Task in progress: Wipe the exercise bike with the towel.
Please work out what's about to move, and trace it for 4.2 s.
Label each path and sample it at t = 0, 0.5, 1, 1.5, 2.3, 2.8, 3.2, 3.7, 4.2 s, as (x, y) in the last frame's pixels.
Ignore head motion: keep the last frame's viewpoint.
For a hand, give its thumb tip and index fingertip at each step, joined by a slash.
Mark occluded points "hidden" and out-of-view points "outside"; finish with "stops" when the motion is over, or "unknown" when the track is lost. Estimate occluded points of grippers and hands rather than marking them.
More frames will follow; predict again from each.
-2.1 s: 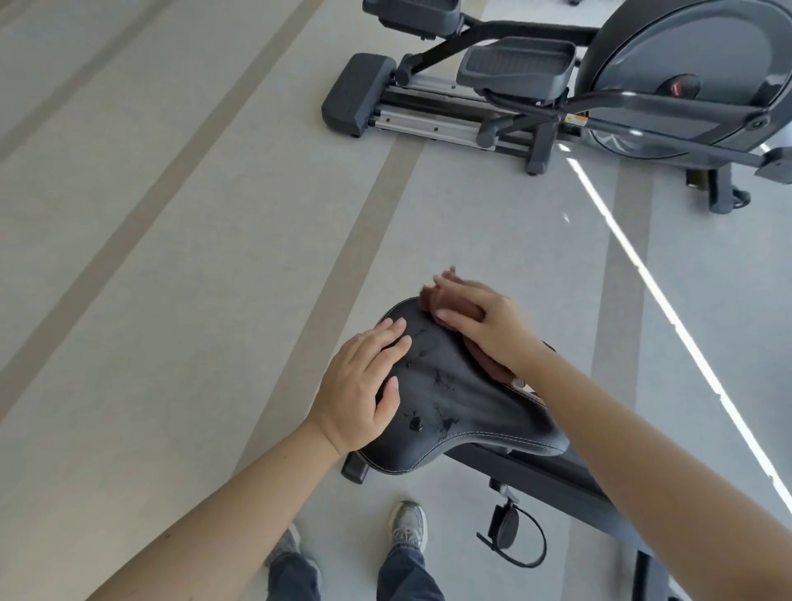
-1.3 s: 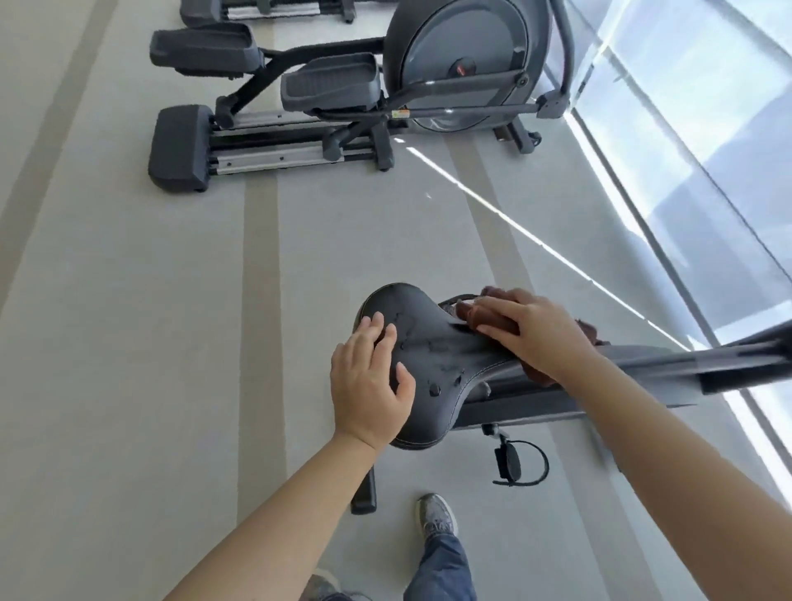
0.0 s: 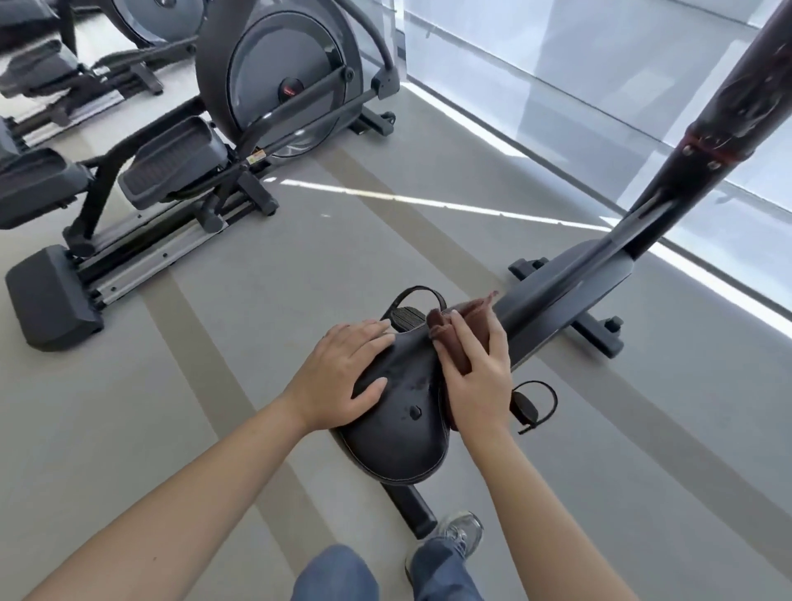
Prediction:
brown towel: (467, 344) (456, 410) (451, 382) (463, 342) (422, 453) (427, 432) (388, 434) (393, 425) (380, 413)
left hand: (384, 377)/(390, 341) (386, 392)/(395, 351) (385, 393)/(395, 353) (385, 392)/(395, 352) (386, 392)/(398, 349) (387, 405)/(408, 344) (336, 382)/(396, 339) (372, 336)/(427, 330) (400, 332)/(454, 328)
right hand: (439, 341)/(450, 312) (435, 386)/(442, 353) (428, 366)/(448, 331) (438, 332)/(459, 306) (403, 425)/(431, 401) (405, 385)/(437, 370) (373, 389)/(404, 389) (383, 379)/(419, 377) (371, 367)/(404, 372)

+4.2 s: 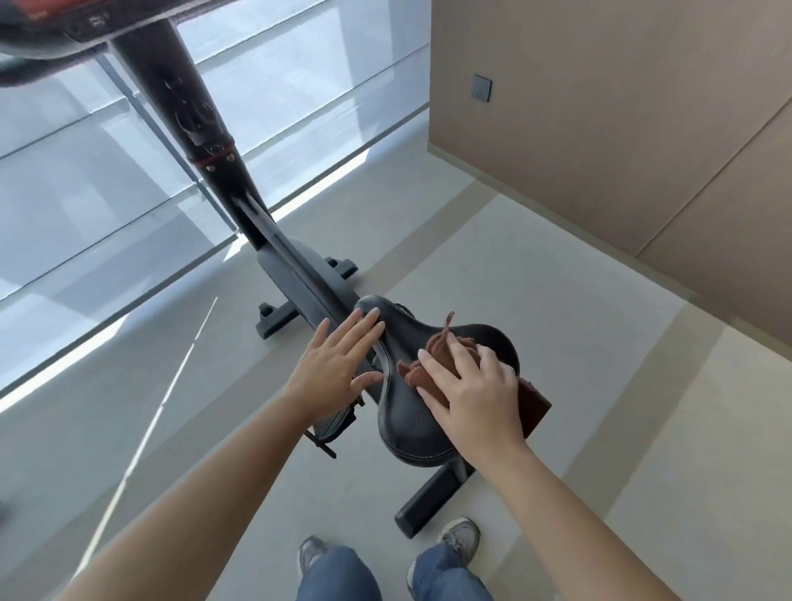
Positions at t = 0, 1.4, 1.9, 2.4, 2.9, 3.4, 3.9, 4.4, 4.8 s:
brown towel: (467, 375) (425, 413) (471, 424) (496, 408) (514, 378) (473, 423) (449, 436) (462, 415) (440, 419)
left hand: (383, 371)/(381, 318) (388, 364)/(405, 310) (408, 410)/(456, 346) (409, 408)/(457, 348) (411, 409)/(458, 348) (413, 409)/(458, 347) (415, 412)/(459, 347) (414, 408)/(457, 329) (401, 391)/(426, 325)
right hand: (424, 389)/(427, 357) (388, 392)/(410, 372) (472, 391)/(493, 371) (498, 371)/(511, 355) (491, 325)/(491, 317) (477, 394)/(497, 375) (460, 403)/(484, 394) (439, 370)/(465, 359) (419, 388)/(447, 367)

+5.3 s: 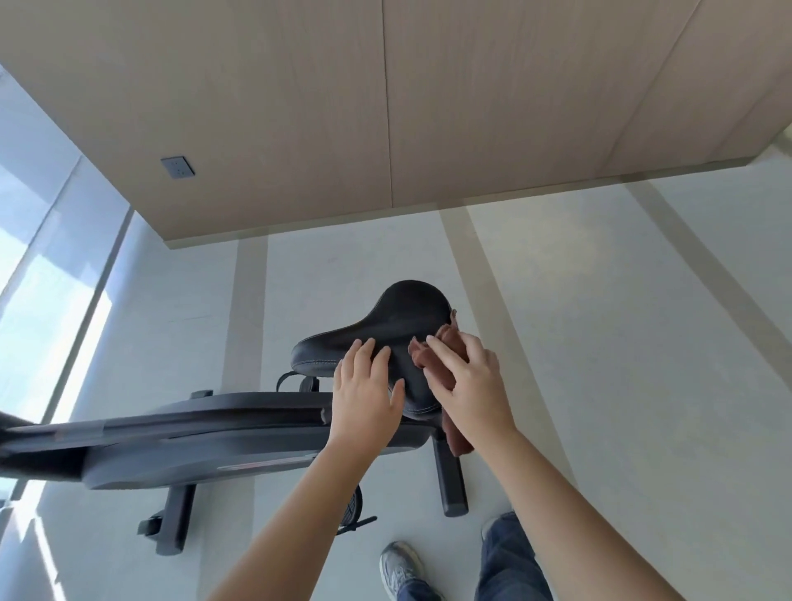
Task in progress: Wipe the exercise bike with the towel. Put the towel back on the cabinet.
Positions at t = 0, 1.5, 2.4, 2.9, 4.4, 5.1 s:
brown towel: (449, 374) outside outside outside outside outside
left hand: (399, 377)/(382, 344) outside outside outside outside outside
right hand: (427, 370)/(428, 340) outside outside outside outside outside

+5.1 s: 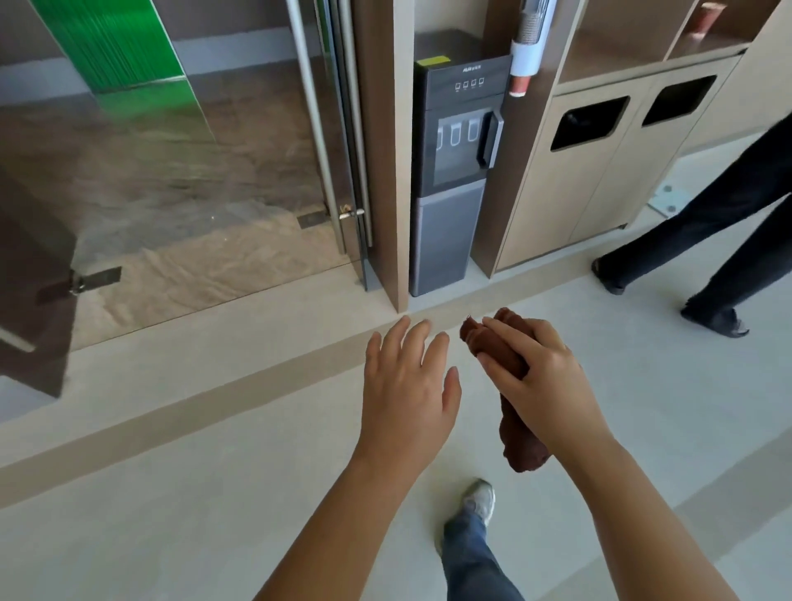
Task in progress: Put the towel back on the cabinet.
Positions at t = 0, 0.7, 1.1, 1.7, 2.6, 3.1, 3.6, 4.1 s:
brown towel: (510, 378) (562, 108) (531, 25) outside outside outside outside outside
left hand: (449, 372)/(437, 342) (515, 102)/(512, 85) (493, 15)/outside outside outside outside outside outside
right hand: (482, 356)/(483, 318) (543, 97)/(544, 74) (515, 13)/outside outside outside outside outside outside

